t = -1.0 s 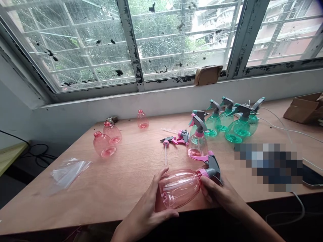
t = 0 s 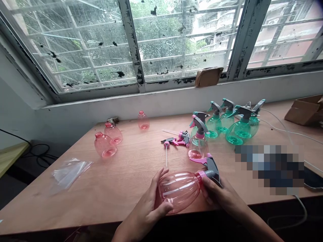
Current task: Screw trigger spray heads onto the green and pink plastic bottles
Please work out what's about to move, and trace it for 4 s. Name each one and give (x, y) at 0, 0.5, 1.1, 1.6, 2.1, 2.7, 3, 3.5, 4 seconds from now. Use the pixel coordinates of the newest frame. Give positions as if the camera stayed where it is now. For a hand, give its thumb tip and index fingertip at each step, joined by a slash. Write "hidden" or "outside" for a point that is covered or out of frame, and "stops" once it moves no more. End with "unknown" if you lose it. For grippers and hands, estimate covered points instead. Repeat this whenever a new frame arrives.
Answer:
pink translucent plastic bottle: (179, 192) (180, 194) (180, 199) (179, 187) (178, 187) (178, 184) (181, 182) (181, 185) (175, 187)
pink and grey trigger spray head: (211, 170) (211, 173) (209, 173) (213, 171) (211, 170) (212, 170) (217, 169) (216, 168) (215, 176)
left hand: (171, 203)/(164, 169) (167, 205)/(165, 169) (172, 213)/(173, 182) (171, 203)/(160, 167) (175, 211)/(159, 167) (170, 202)/(164, 170) (170, 205)/(159, 166) (171, 211)/(160, 169) (165, 201)/(161, 169)
right hand: (201, 175)/(207, 195) (201, 177)/(209, 199) (199, 179)/(209, 199) (200, 179)/(199, 179) (200, 175)/(205, 189) (200, 175)/(198, 177) (204, 174)/(202, 175) (208, 169)/(201, 173) (207, 179)/(198, 194)

